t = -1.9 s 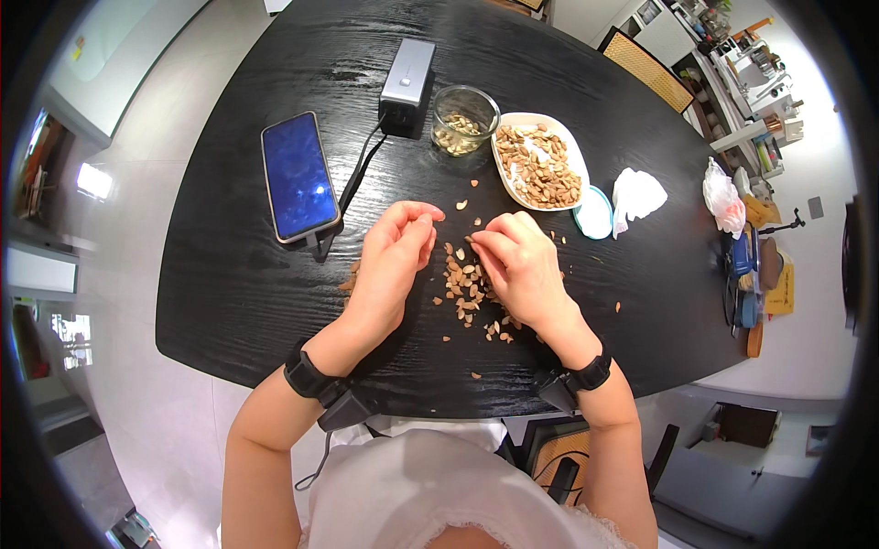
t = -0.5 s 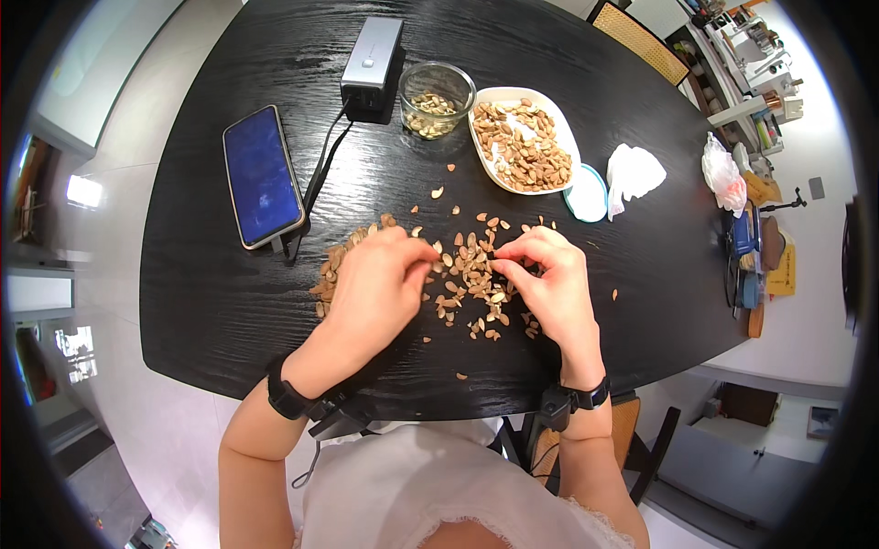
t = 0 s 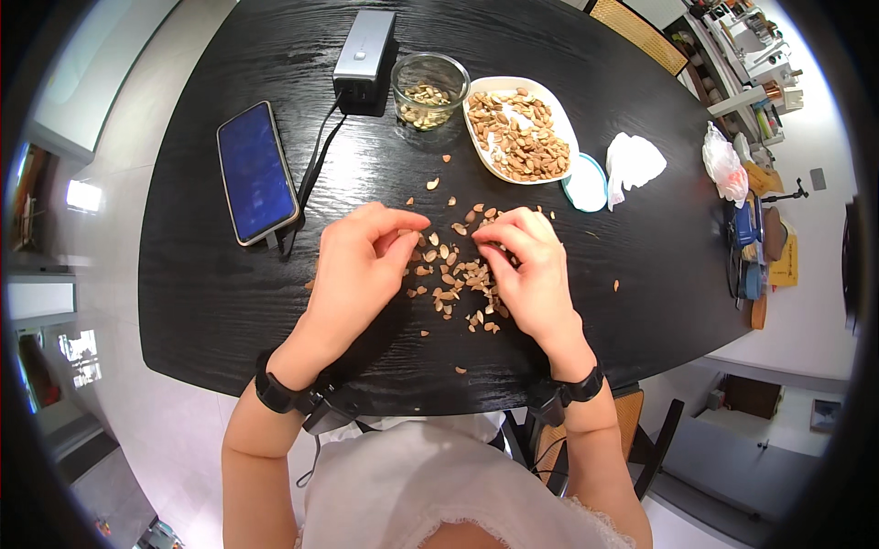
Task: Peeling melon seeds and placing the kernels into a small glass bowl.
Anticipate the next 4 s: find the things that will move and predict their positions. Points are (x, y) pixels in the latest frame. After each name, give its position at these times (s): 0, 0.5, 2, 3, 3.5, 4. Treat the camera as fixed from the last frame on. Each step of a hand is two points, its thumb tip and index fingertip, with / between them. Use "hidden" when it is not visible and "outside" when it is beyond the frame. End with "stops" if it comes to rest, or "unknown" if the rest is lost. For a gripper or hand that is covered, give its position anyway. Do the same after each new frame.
left hand: (410, 235)/(419, 220) (414, 219)/(422, 210) (472, 266)/(470, 270) (390, 202)/(407, 213) (399, 207)/(415, 220) (401, 209)/(415, 223)
right hand: (484, 245)/(482, 235) (484, 247)/(489, 243) (482, 266)/(478, 252) (607, 505)/(586, 509) (590, 514)/(574, 516) (598, 505)/(581, 510)

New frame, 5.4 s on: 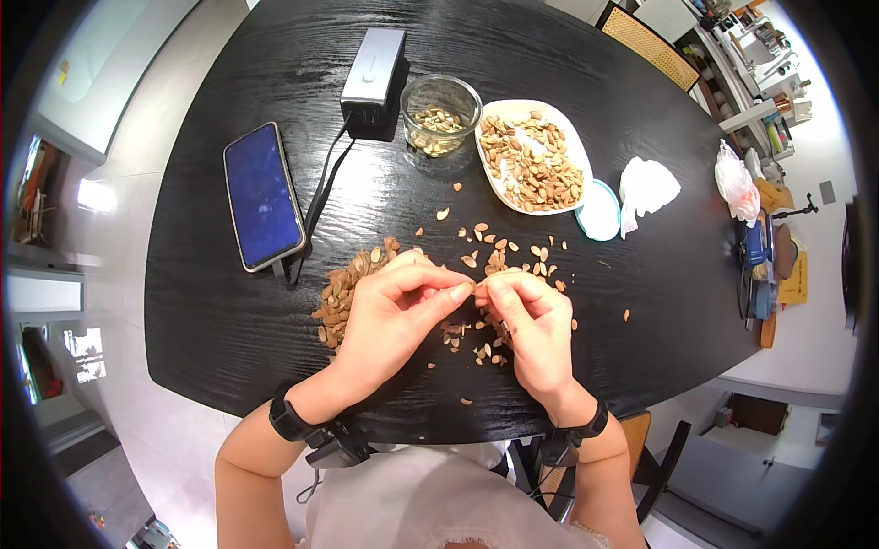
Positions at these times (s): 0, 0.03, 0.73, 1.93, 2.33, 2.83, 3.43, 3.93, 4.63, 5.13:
brown melon seed: hidden hidden hidden hidden hidden hidden hidden (534, 285) (480, 301) (482, 307)
left hand: (460, 294)/(466, 280) (459, 292)/(466, 281) (455, 277)/(458, 271) (457, 287)/(453, 291) (452, 278)/(443, 277) (459, 273)/(463, 297) (430, 270)/(454, 268) (450, 279)/(471, 282) (475, 296)/(482, 314) (477, 295)/(476, 325)
right hand: (485, 288)/(477, 280) (487, 287)/(481, 275) (481, 297)/(484, 281) (472, 300)/(478, 286) (479, 292)/(484, 285) (486, 292)/(482, 276) (550, 279)/(551, 273) (544, 287)/(548, 282) (490, 313)/(482, 300) (492, 315)/(486, 303)

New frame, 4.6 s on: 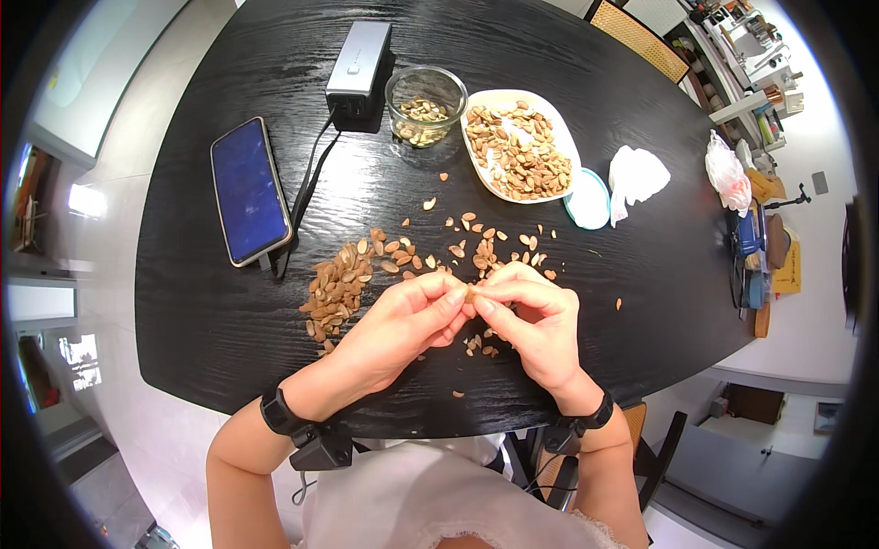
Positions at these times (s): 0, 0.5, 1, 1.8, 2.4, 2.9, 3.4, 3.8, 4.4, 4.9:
handful of peeled kernels: hidden hidden hidden hidden hidden hidden (445, 315) (455, 306) (444, 294) (453, 302)
left hand: (464, 286)/(472, 305) (466, 285)/(466, 315) (470, 296)/(470, 314) (470, 296)/(469, 314) (469, 294)/(462, 316) (464, 292)/(461, 305) (416, 236)/(483, 285) (394, 220)/(483, 262) (378, 212)/(476, 240) (403, 233)/(490, 251)
right hand: (480, 304)/(472, 290) (482, 305)/(476, 293) (487, 296)/(479, 286) (486, 298)/(479, 289) (494, 286)/(493, 278) (487, 293)/(482, 291) (484, 300)/(483, 290) (491, 299)/(492, 283) (511, 295)/(524, 291) (449, 334)/(447, 321)

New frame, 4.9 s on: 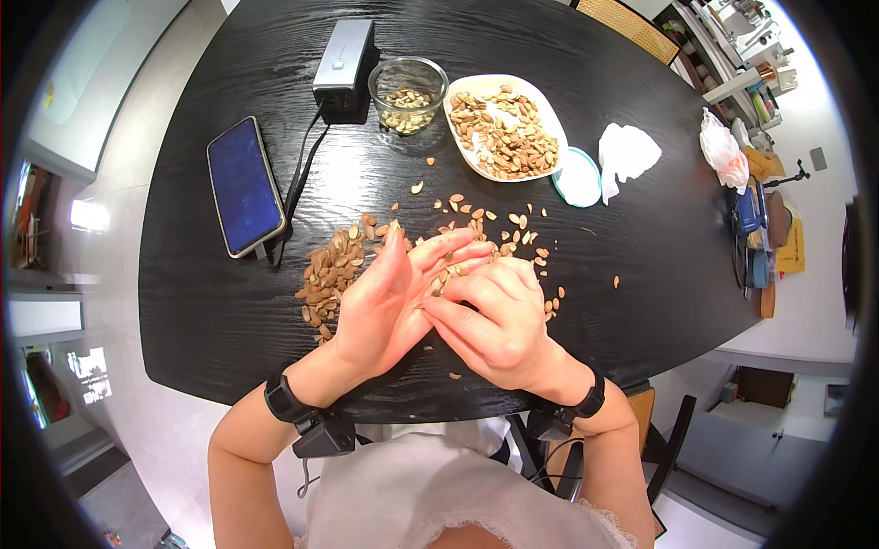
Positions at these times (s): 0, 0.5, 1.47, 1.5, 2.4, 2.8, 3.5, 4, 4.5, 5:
handful of peeled kernels: (442, 280) (450, 283) (425, 284) (424, 285) (427, 287) hidden hidden hidden hidden hidden
brown melon seed: hidden hidden hidden hidden (500, 263) (469, 284) hidden hidden hidden hidden
left hand: (389, 214)/(477, 230) (382, 209)/(473, 229) (412, 234)/(417, 266) (413, 236)/(418, 267) (427, 249)/(444, 269) (458, 272)/(467, 299) (414, 228)/(407, 279) (423, 245)/(449, 251) (416, 279)/(448, 259) (420, 270)/(444, 261)
right hand: (441, 314)/(436, 299) (513, 256)/(512, 240) (552, 222)/(558, 220) (551, 224)/(556, 221) (509, 263)/(521, 264) (483, 284)/(490, 278) (523, 358)/(533, 347) (533, 240)/(537, 233) (556, 233)/(556, 222) (545, 243)/(543, 238)

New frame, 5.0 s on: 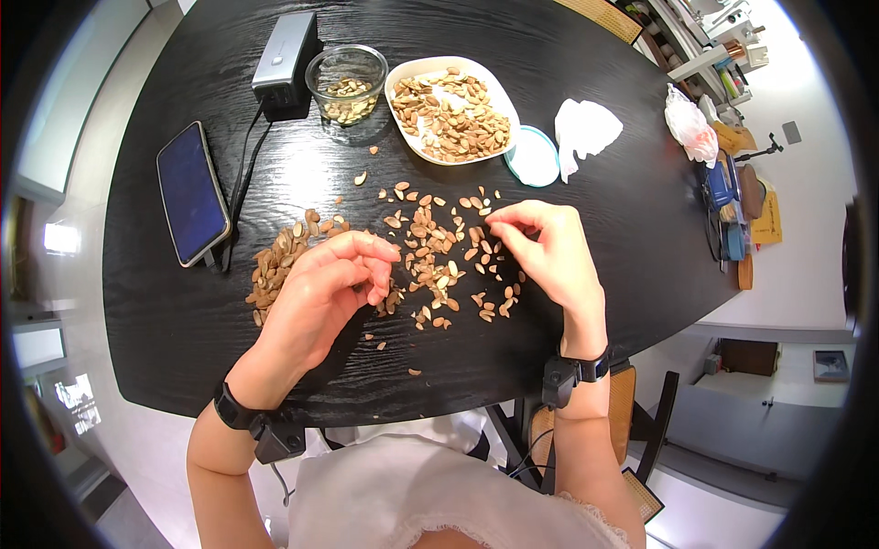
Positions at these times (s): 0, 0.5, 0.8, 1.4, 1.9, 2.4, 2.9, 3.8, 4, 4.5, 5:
brown melon seed: hidden hidden hidden hidden hidden hidden hidden (419, 286) (419, 283) (416, 275) (414, 267)
left hand: (366, 264)/(391, 253) (368, 264)/(393, 252) (361, 260)/(384, 251) (381, 292)/(424, 252) (352, 273)/(382, 223) (335, 236)/(356, 203) (338, 237)/(358, 205) (414, 298)/(415, 267) (410, 292)/(413, 266) (402, 277)/(405, 267) (403, 263)/(417, 263)
right hand: (501, 227)/(499, 221) (483, 230)/(487, 225) (498, 281)/(493, 273) (596, 470)/(574, 474) (596, 469)/(581, 475) (602, 464)/(582, 470) (599, 457)/(571, 475) (433, 275)/(421, 290) (433, 278)/(419, 281) (426, 280)/(420, 259) (430, 269)/(422, 252)

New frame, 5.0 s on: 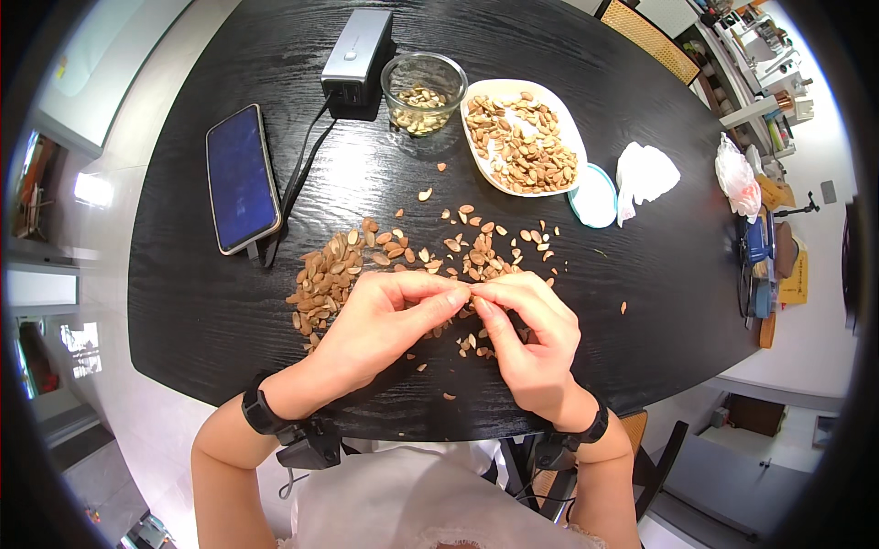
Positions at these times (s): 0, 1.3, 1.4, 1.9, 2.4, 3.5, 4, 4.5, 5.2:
brown melon seed: hidden hidden hidden hidden hidden hidden (516, 280) (526, 272) (495, 303)
left hand: (462, 290)/(474, 291) (468, 291)/(465, 299) (468, 295)/(465, 295) (444, 272)/(451, 284) (420, 285)/(436, 286) (423, 274)/(448, 282) (396, 244)/(421, 247) (417, 260)/(439, 266) (474, 304)/(491, 323)
right hand: (486, 299)/(482, 282) (480, 305)/(485, 285) (477, 306)/(483, 289) (498, 287)/(508, 278) (598, 302)/(601, 288) (509, 342)/(515, 328) (521, 288)/(526, 282) (544, 270)/(534, 264) (519, 308)/(521, 295)

